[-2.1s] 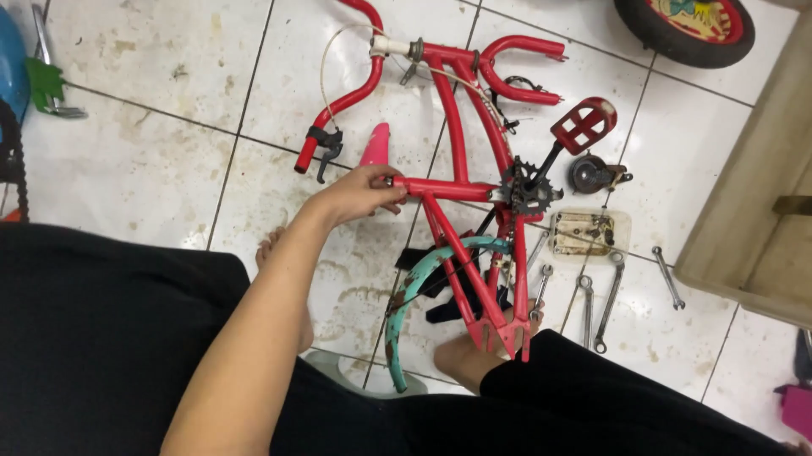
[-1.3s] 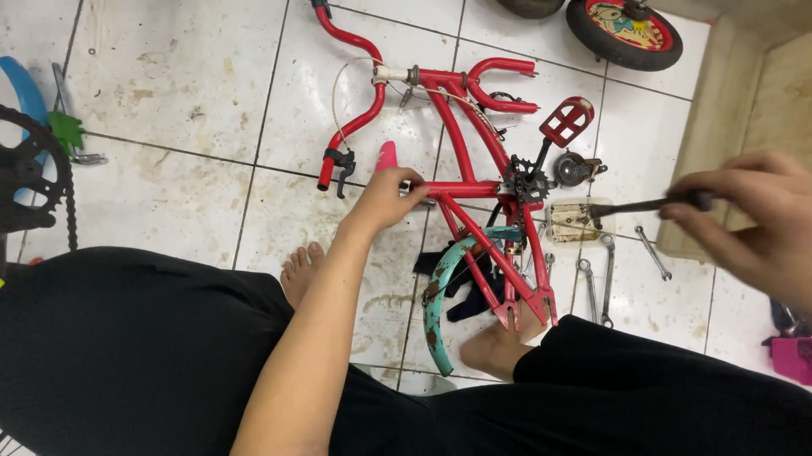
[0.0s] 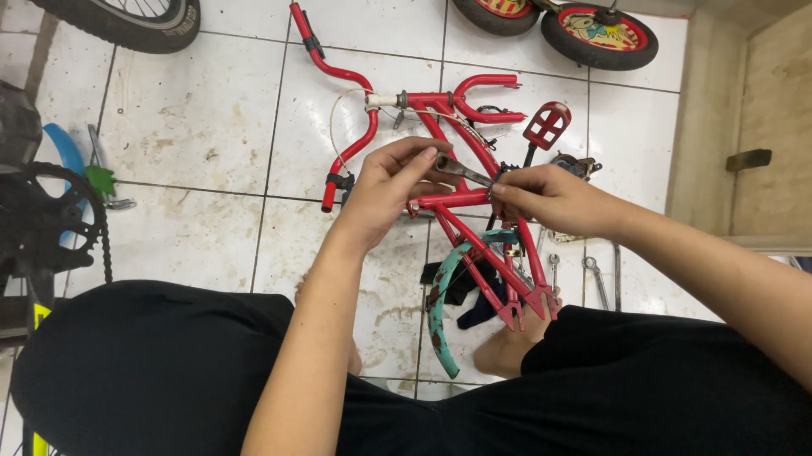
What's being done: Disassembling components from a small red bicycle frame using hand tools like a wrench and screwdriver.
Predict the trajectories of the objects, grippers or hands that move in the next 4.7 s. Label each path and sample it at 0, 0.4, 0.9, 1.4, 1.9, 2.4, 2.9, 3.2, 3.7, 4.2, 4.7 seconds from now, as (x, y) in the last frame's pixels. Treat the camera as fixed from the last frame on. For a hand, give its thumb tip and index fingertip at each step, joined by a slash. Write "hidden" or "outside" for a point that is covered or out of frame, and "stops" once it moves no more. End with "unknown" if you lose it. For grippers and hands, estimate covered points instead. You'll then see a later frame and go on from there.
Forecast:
small red bicycle frame: (459, 199) (451, 194) (450, 199) (456, 204) (460, 203) (465, 206) (470, 206) (467, 204) (465, 203) (466, 212) (469, 220)
dark offset ring wrench: (472, 175) (456, 180) (454, 196) (455, 198) (452, 193) (462, 189) (469, 183) (468, 178) (460, 184) (466, 192) (462, 196)
left hand: (431, 151)/(449, 144) (378, 192)/(379, 193) (396, 205)/(411, 204) (406, 201)/(419, 198) (406, 200)/(421, 198) (430, 198)/(426, 205) (423, 194)/(430, 204) (422, 189)/(429, 199) (423, 187)/(431, 200) (412, 179)/(452, 205) (419, 168)/(459, 199)
right hand: (496, 188)/(498, 218) (480, 185)/(479, 183) (455, 199)/(468, 201) (453, 202)/(466, 204) (445, 198)/(460, 199) (461, 161)/(461, 158) (487, 185)/(490, 177) (484, 145)/(492, 150) (511, 134)/(487, 147) (510, 126)/(499, 138) (484, 132)/(485, 153)

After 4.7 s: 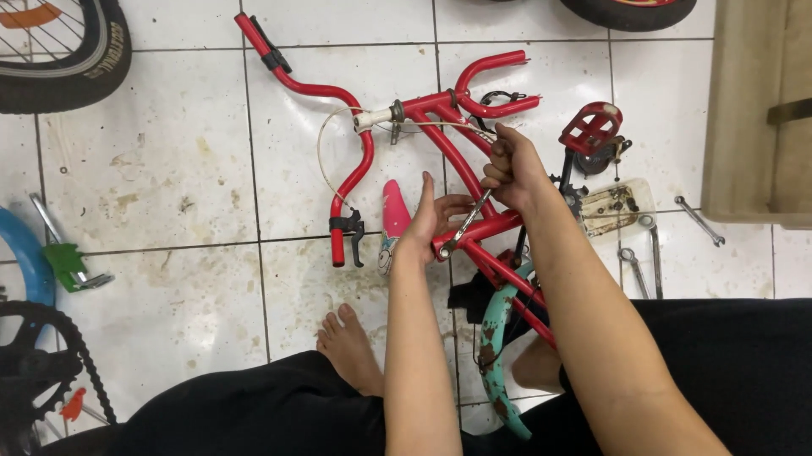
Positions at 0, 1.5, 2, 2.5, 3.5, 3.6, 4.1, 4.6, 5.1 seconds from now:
small red bicycle frame: (490, 227) (487, 232) (488, 238) (503, 240) (489, 235) (487, 237) (489, 238) (448, 226) (456, 216)
dark offset ring wrench: (481, 203) (485, 205) (472, 202) (402, 236) (489, 211) (489, 212) (463, 197) (650, 170) (573, 247)
left hand: (424, 172)/(472, 197) (454, 113)/(452, 139) (460, 129)/(461, 149) (485, 134)/(480, 155) (460, 123)/(457, 145) (460, 122)/(457, 144) (461, 125)/(474, 144) (439, 120)/(441, 135) (427, 148)/(398, 148)
right hand: (500, 124)/(504, 149) (511, 125)/(506, 151) (468, 120)/(476, 154) (324, 168)/(335, 197) (528, 132)/(516, 149) (527, 129)/(514, 148) (450, 110)/(450, 132) (711, 78)/(701, 105) (573, 193)/(577, 187)

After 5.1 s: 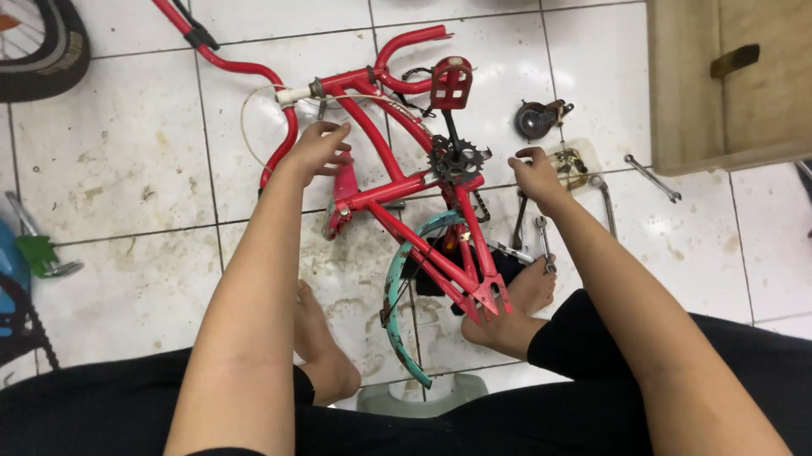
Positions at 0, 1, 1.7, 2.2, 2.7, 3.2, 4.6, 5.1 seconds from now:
small red bicycle frame: (396, 190) (400, 180) (400, 180) (395, 176) (396, 179) (393, 177) (375, 193) (385, 197)
dark offset ring wrench: (520, 215) (503, 205) (503, 205) (501, 199) (553, 121) (392, 164) (386, 209) (385, 205)
black cloth rag: (464, 274) (455, 267) (473, 271) (448, 267) stops
left hand: (352, 125)/(338, 132) (346, 200)/(341, 193) (347, 199)/(342, 193) (347, 202)/(339, 194) (349, 205)/(342, 198) (341, 220)/(337, 203) (307, 149)/(317, 121) (316, 205)/(314, 202)
right hand: (513, 162)/(522, 157) (501, 260)/(512, 260) (502, 235)/(504, 224) (507, 209)/(512, 203) (561, 128)/(549, 131) (409, 167)/(398, 160) (422, 207)/(406, 222) (409, 205)/(406, 199)

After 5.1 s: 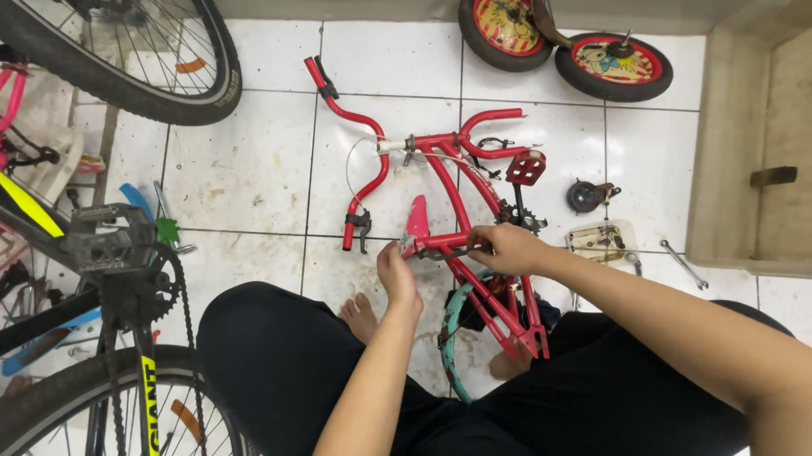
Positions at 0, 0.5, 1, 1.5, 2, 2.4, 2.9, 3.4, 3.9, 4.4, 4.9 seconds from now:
small red bicycle frame: (454, 239) (457, 234) (460, 236) (461, 231) (463, 238) (472, 229) (470, 238) (476, 234) (479, 237) (467, 238) (477, 234)
dark offset ring wrench: (462, 251) (460, 237) (455, 233) (451, 218) (428, 204) (442, 201) (439, 210) (435, 194) (400, 206) (373, 260) (450, 206)
left hand: (402, 240)/(397, 236) (387, 221)/(419, 229) (401, 222)/(426, 233) (456, 236)/(431, 229) (453, 242)/(431, 231) (440, 237)/(437, 235) (436, 240)/(433, 236) (392, 233)/(419, 245) (370, 238)/(418, 243) (375, 245)/(416, 245) (404, 239)/(422, 242)
right hand: (480, 253)/(476, 246) (473, 239)/(473, 237) (462, 231)/(466, 230) (445, 215)/(459, 221) (418, 211)/(434, 207) (426, 206)/(439, 198) (430, 191)/(447, 183) (427, 172)/(426, 191) (375, 200)/(390, 212) (352, 268)/(367, 270) (447, 170)/(449, 192)

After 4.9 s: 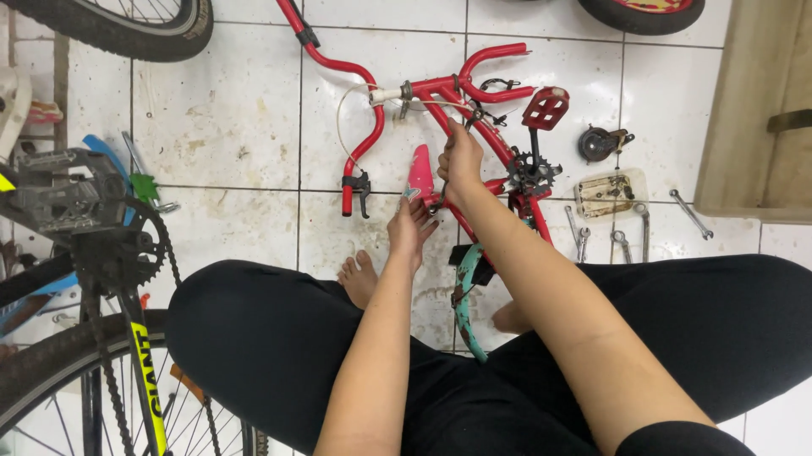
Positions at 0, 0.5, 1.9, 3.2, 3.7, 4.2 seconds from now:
dark offset ring wrench: (454, 158) (456, 152) (382, 198) (464, 188) (466, 167) (412, 150)
left hand: (402, 195)/(419, 198) (393, 191)/(419, 197) (384, 199)/(421, 203) (417, 201)/(419, 200) (405, 196)/(419, 201) (384, 200)/(421, 200)
right hand: (452, 118)/(453, 142) (450, 123)/(446, 136) (352, 204)/(379, 211) (508, 136)/(488, 153) (485, 131)/(470, 150) (385, 142)/(402, 159)

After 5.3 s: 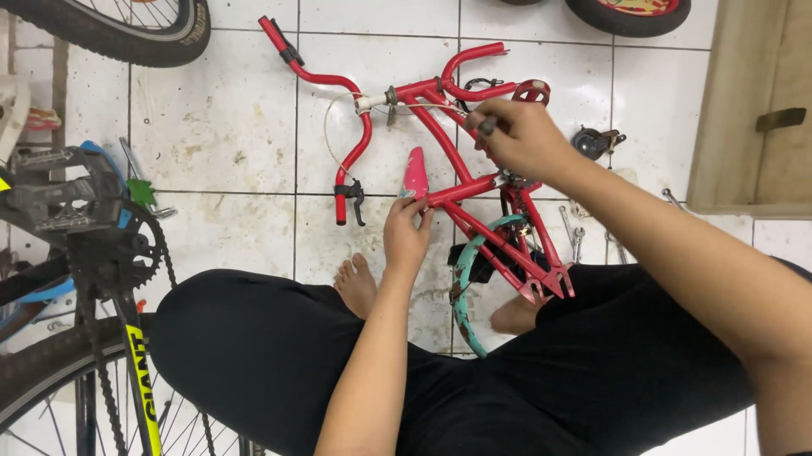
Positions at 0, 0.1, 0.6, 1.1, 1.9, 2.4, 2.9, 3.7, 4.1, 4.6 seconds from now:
small red bicycle frame: (462, 191) (459, 188) (471, 193) (466, 190) (461, 193) (462, 193) (461, 191) (480, 183) stops
dark offset ring wrench: (485, 127) (506, 112) (489, 192) (474, 204) (463, 206) (463, 203) (466, 194) (495, 182) (486, 189) hidden
left hand: (433, 212)/(425, 199) (431, 210)/(425, 202) (440, 203)/(420, 172) (426, 200)/(429, 194) (423, 218)/(428, 209) (427, 222)/(423, 213) (429, 218)/(422, 210) (500, 191)/(476, 179) (499, 193)/(475, 188) (512, 192)/(480, 200)
right hand: (475, 125)/(468, 120) (509, 123)/(489, 106) (513, 204)/(512, 183) (495, 209)/(485, 208) (484, 208)/(467, 205) (477, 204)/(491, 200) (494, 172)/(501, 167) (531, 167)/(528, 157) (521, 224)/(531, 218) (522, 219)/(526, 219)

